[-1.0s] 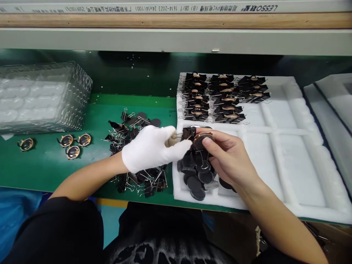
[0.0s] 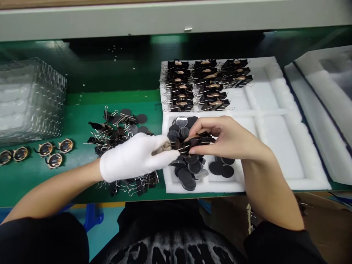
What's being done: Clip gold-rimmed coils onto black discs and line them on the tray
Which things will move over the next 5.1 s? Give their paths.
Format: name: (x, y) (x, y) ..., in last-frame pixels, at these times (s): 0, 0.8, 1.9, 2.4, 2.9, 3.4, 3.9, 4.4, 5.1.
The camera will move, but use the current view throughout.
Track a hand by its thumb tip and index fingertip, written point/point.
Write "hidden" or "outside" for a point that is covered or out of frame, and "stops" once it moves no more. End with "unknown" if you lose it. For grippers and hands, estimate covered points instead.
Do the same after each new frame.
gold-rimmed coil with black disc and clip: (197, 143) (248, 86) (240, 90) stops
black binder clip: (184, 146) (246, 84) hidden hidden hidden hidden hidden hidden hidden
gold-rimmed coil: (54, 160) (54, 160) (54, 160) (54, 160) (62, 159) (164, 133) (169, 139) (177, 130) (178, 128)
black disc: hidden hidden hidden hidden (203, 133) (175, 135) (169, 142) (179, 132) (180, 129)
left hand: (176, 152)/(160, 157) (250, 94)/(229, 95) (192, 118)/(184, 109) (65, 165)/(41, 152) (72, 161)/(41, 149) (173, 144)/(169, 110) (172, 146)/(177, 128) (158, 126)/(161, 107) (154, 116)/(148, 121)
right hand: (189, 151)/(190, 142) (274, 107)/(294, 79) (241, 114)/(239, 104) unknown

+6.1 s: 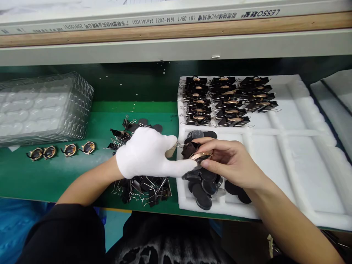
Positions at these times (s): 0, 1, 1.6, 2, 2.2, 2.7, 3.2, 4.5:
gold-rimmed coil: (200, 157) (213, 141) (234, 125) (224, 130) (219, 137) (210, 150) (201, 167) (219, 158)
black disc: (202, 160) (212, 144) (237, 127) (227, 132) (221, 138) (209, 152) (201, 170) (218, 158)
black binder clip: (189, 150) (199, 142) (229, 136) (220, 141) (214, 150) hidden hidden hidden
black binder clip: hidden hidden hidden hidden (158, 135) (195, 139) (184, 157) (198, 151)
left hand: (191, 163)/(161, 158) (192, 147)/(175, 162) (159, 154)/(144, 151) (156, 150)/(155, 148) (163, 137)/(161, 136) (185, 138)/(182, 132) (185, 169)/(165, 156) (186, 148)/(164, 159)
right hand: (198, 162)/(196, 155) (208, 140)/(207, 135) (236, 117)/(230, 128) (226, 123)/(221, 129) (212, 137)/(209, 135) (201, 155)/(198, 148) (194, 175)/(189, 171) (212, 162)/(211, 161)

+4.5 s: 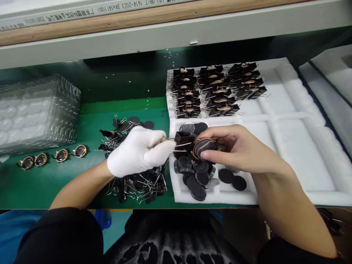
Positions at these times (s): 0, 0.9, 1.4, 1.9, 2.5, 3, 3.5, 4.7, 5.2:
gold-rimmed coil: (203, 148) (202, 148) (199, 136) (223, 98) (251, 91) (252, 95) (252, 101) stops
black disc: (205, 149) (212, 151) (207, 141) hidden hidden hidden hidden hidden hidden
black binder clip: hidden (227, 149) (221, 134) (250, 98) hidden hidden hidden hidden hidden
black binder clip: (184, 143) (197, 150) (193, 140) hidden hidden hidden hidden hidden hidden
gold-rimmed coil: (80, 151) (80, 151) (80, 151) hidden hidden hidden hidden (81, 151) (95, 142)
left hand: (172, 142)/(151, 155) (185, 150)/(168, 160) (190, 134)/(185, 144) (241, 101)/(224, 95) (259, 99)/(242, 91) unknown
right hand: (198, 154)/(199, 152) (205, 156)/(201, 153) (206, 152)/(224, 95) outside/(328, 62) (273, 93)/(270, 86) unknown

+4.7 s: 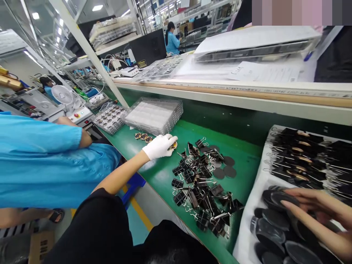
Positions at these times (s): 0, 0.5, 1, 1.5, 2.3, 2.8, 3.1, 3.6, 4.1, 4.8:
gold-rimmed coil: (173, 144) (198, 146) (258, 150) (279, 162) (266, 171) (275, 172) (281, 177) (279, 184) (333, 152) (309, 157)
black disc: hidden hidden hidden (276, 164) (267, 176) (270, 176) (276, 183) (274, 191) (332, 155) (304, 160)
black binder clip: hidden hidden hidden hidden (264, 158) (271, 161) (270, 165) (268, 173) (266, 148) (279, 161)
left hand: (172, 149)/(176, 139) (261, 172)/(291, 173) (259, 168)/(283, 132) (247, 164)/(267, 145) (266, 150)/(235, 153) (257, 168)/(234, 160) (253, 178)/(227, 158) (253, 177)/(229, 162) (254, 153)/(230, 158) (268, 165)/(240, 172)

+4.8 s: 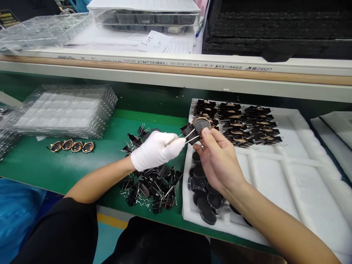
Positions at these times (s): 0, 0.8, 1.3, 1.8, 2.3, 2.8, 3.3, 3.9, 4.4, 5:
gold-rimmed coil: (201, 127) (214, 121) (207, 123) (187, 144) (186, 149) (201, 136) (213, 146) (212, 146) (236, 153) (291, 140)
black disc: (202, 128) (217, 122) (210, 124) (189, 146) (187, 150) (202, 137) (214, 146) (213, 146) (227, 154) hidden
black binder clip: (190, 134) (214, 134) (209, 136) (195, 157) (195, 160) (210, 151) (225, 143) (225, 144) (242, 153) (300, 143)
black binder clip: hidden hidden hidden (186, 129) (185, 134) (183, 129) (199, 147) (200, 147) (215, 149) (273, 137)
left hand: (185, 140)/(169, 154) (170, 157)/(158, 158) (164, 152)/(152, 153) (176, 126)/(161, 142) (180, 140)/(162, 143) (176, 128)/(162, 143) (190, 147)/(174, 161) (191, 146)/(183, 158) (216, 155)/(202, 159) (277, 145)/(262, 137)
right hand: (202, 127)/(198, 131) (218, 115)/(204, 118) (207, 118)/(205, 124) (186, 143)/(183, 142) (184, 149)/(185, 147) (198, 135)/(196, 134) (209, 146)/(207, 144) (206, 151)/(205, 146) (235, 169)/(239, 130) (296, 145)/(295, 138)

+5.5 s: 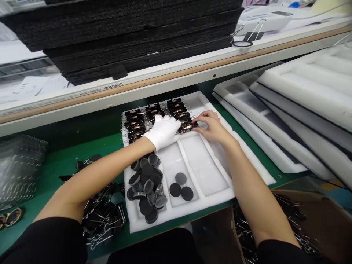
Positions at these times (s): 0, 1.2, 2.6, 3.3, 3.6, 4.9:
gold-rimmed coil: (187, 127) hidden hidden (157, 139) stops
gold-rimmed coil: (14, 216) (14, 216) (50, 207) (101, 182) (101, 181) (119, 168)
black disc: (175, 190) (175, 190) hidden (170, 171) (122, 179) (127, 167)
left hand: (180, 134)/(176, 128) (51, 199)/(51, 188) (60, 209)/(53, 203) (108, 189)/(104, 174) (112, 186)/(106, 172) (93, 165)/(98, 165)

